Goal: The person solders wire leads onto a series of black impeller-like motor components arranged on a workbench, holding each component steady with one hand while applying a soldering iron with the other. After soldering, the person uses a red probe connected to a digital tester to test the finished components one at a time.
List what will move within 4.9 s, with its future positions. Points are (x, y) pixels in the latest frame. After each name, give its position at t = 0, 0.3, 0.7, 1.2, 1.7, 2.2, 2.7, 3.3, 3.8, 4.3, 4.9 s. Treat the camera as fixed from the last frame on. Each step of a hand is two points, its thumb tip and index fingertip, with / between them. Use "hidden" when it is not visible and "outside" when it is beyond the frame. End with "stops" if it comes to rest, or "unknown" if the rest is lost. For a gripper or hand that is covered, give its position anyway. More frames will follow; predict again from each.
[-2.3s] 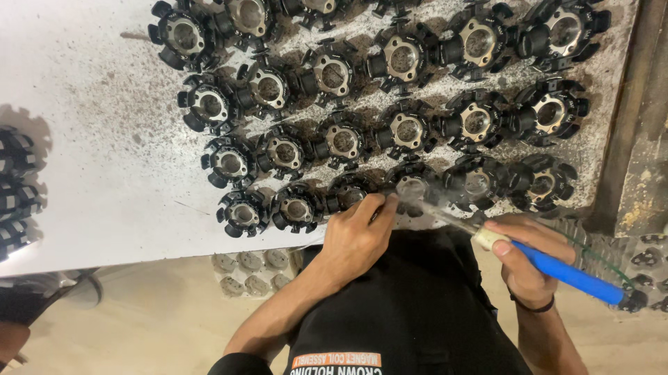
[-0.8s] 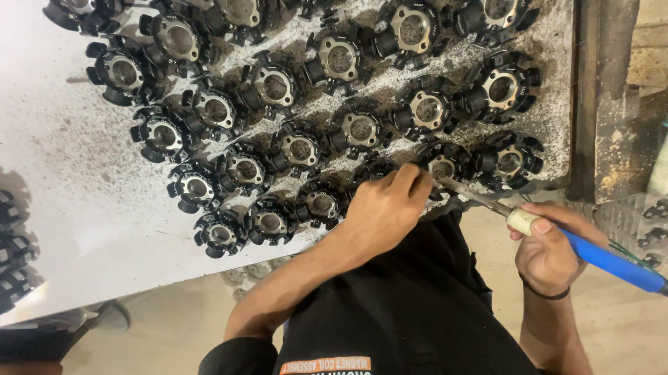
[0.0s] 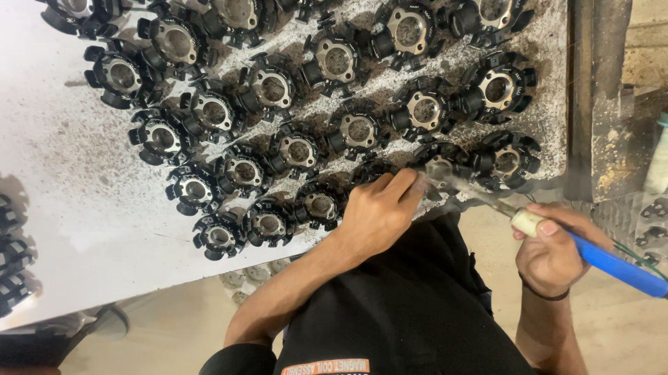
blue-handled soldering iron: (550, 231) (544, 235) (557, 230) (574, 220) (543, 171) (544, 158) (554, 154) (603, 133) (525, 87) (525, 86) (530, 82)
left hand: (410, 199)/(418, 179) (412, 194)/(421, 174) (407, 197)/(414, 176) (394, 169)/(402, 149) (395, 138)/(404, 118) (399, 132)/(407, 117) (401, 139)/(406, 119) (394, 147)/(409, 122) (377, 61)/(379, 27) (379, 49)/(388, 37) (380, 49)/(387, 41)
right hand: (548, 228)/(536, 220) (546, 230)/(533, 218) (557, 221)/(545, 209) (570, 206)/(563, 188) (536, 161)/(524, 151) (545, 148)/(528, 141) (552, 146)/(536, 140) (602, 123)/(586, 115) (523, 74)/(510, 63) (522, 72)/(511, 63) (528, 67)/(512, 61)

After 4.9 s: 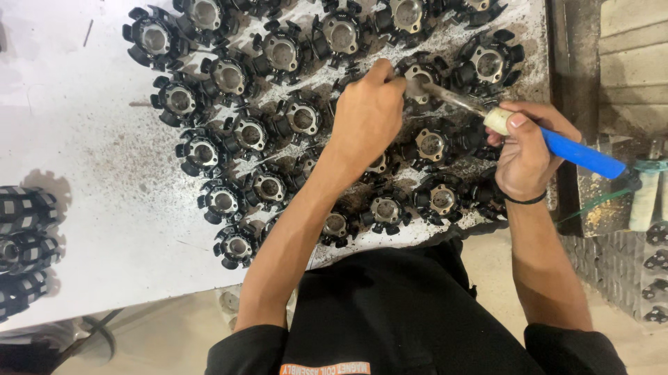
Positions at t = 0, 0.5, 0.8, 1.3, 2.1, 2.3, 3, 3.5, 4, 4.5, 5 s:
blue-handled soldering iron: (522, 130) (520, 131) (526, 130) (510, 58) (503, 52) (503, 53) (504, 53) (503, 53) outside outside outside
thin solder wire: hidden hidden hidden (302, 229) (299, 233) (299, 233) (301, 230) (301, 234) (293, 213) (286, 192) (285, 197)
left hand: (394, 96)/(401, 90) (389, 99)/(398, 85) (394, 94)/(404, 77) outside (378, 22)/(387, 12) (377, 23)/(385, 15) (378, 20)/(383, 20) (378, 16)/(383, 11) unknown
right hand: (519, 118)/(506, 113) (518, 117)/(506, 112) (534, 115)/(522, 110) (501, 42)/(492, 32) (493, 40)/(482, 29) (491, 40)/(480, 29) (498, 35)/(487, 24) (499, 37)/(488, 26) outside outside outside

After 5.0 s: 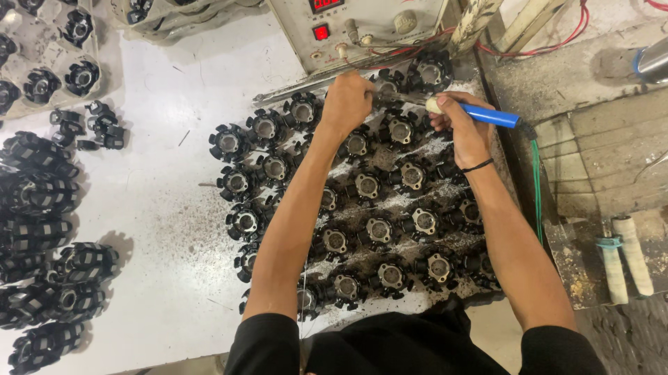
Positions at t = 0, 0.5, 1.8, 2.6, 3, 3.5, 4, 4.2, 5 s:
blue-handled soldering iron: (452, 108) (456, 106) (490, 108) (490, 111) (491, 111) (492, 111) (517, 115) (510, 153) (506, 162)
thin solder wire: (305, 269) (312, 263) (323, 235) (319, 244) (323, 239) (325, 238) (333, 220) (330, 230) (320, 281)
left hand: (367, 93)/(374, 89) (369, 92)/(375, 91) (415, 79)/(417, 67) (409, 74)/(417, 72) (414, 73)/(417, 71) (414, 75)/(416, 72) (417, 86)/(415, 84) (428, 128)/(425, 115) (425, 119)/(429, 118)
right hand: (442, 99)/(438, 96) (447, 98)/(443, 94) (486, 92)/(483, 88) (483, 98)/(480, 94) (487, 97)/(482, 94) (485, 97)/(481, 93) (509, 105)/(505, 100) (507, 140)/(501, 134) (501, 150)/(494, 144)

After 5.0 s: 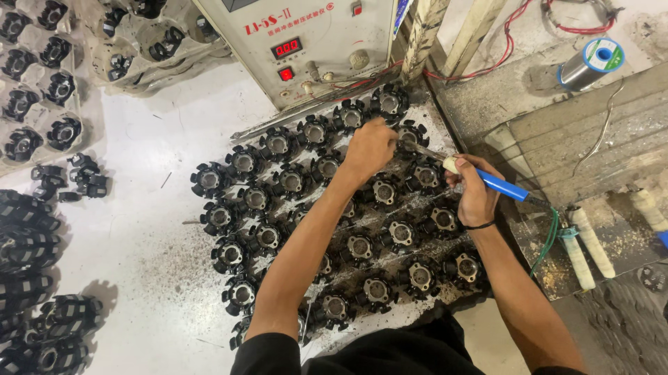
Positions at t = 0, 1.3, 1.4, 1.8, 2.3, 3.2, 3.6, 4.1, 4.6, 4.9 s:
blue-handled soldering iron: (468, 172) (503, 187) (492, 212) (489, 223) (491, 225) (493, 225) (529, 278) (518, 285) (531, 258) (531, 262)
left hand: (392, 141)/(395, 140) (400, 162)/(397, 158) (409, 183)/(403, 176) (404, 184)/(411, 177) (407, 187)/(413, 184) (409, 184)/(411, 178) (428, 238)/(423, 229) (424, 238)/(429, 231) stops
right hand: (461, 161)/(455, 157) (494, 176)/(489, 169) (488, 198)/(483, 190) (482, 211)/(478, 204) (485, 214)/(479, 206) (486, 214)/(481, 206) (527, 266)/(519, 257) (512, 275)/(507, 265) (526, 250)/(515, 246) (526, 255)/(514, 250)

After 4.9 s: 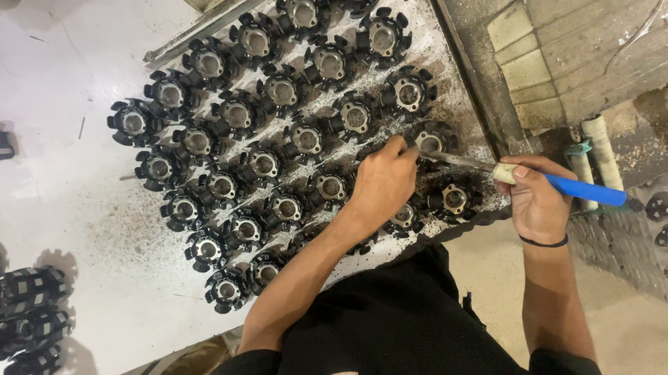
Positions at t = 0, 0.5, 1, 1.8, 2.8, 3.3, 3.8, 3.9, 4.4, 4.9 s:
blue-handled soldering iron: (528, 178) (528, 177) (529, 177) (536, 270) (551, 261) (549, 260) outside outside (637, 131) (637, 131)
thin solder wire: hidden hidden hidden hidden hidden hidden hidden hidden (374, 243) (167, 291)
left hand: (409, 163)/(416, 151) (407, 164)/(414, 151) (410, 161)/(413, 149) (425, 220)/(433, 208) (429, 221)/(437, 206) (428, 220)/(437, 205) (415, 231)/(420, 220) (417, 237)/(426, 226) (353, 259)/(357, 235) (199, 343)/(197, 339)
right hand: (524, 171)/(511, 166) (526, 169)/(513, 164) (525, 169)/(513, 165) (528, 260)/(521, 252) (545, 254)/(536, 247) (547, 250)/(536, 244) outside/(660, 226) outside/(665, 209) (424, 236)/(411, 227) (182, 252)/(181, 250)

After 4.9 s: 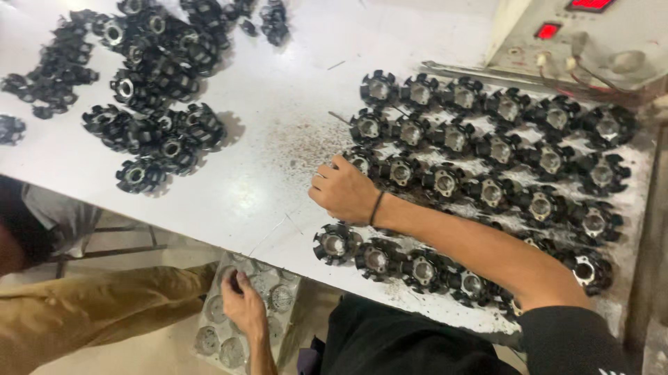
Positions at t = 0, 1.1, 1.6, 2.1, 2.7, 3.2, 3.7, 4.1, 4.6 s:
thin solder wire: (277, 214) (264, 169) stops
test probe with red leads: hidden outside outside outside outside outside outside (595, 365) (602, 357)
right hand: (327, 198)/(327, 196) outside outside outside outside outside outside/(625, 373) (581, 355)/(585, 347) (588, 351)/(592, 338)

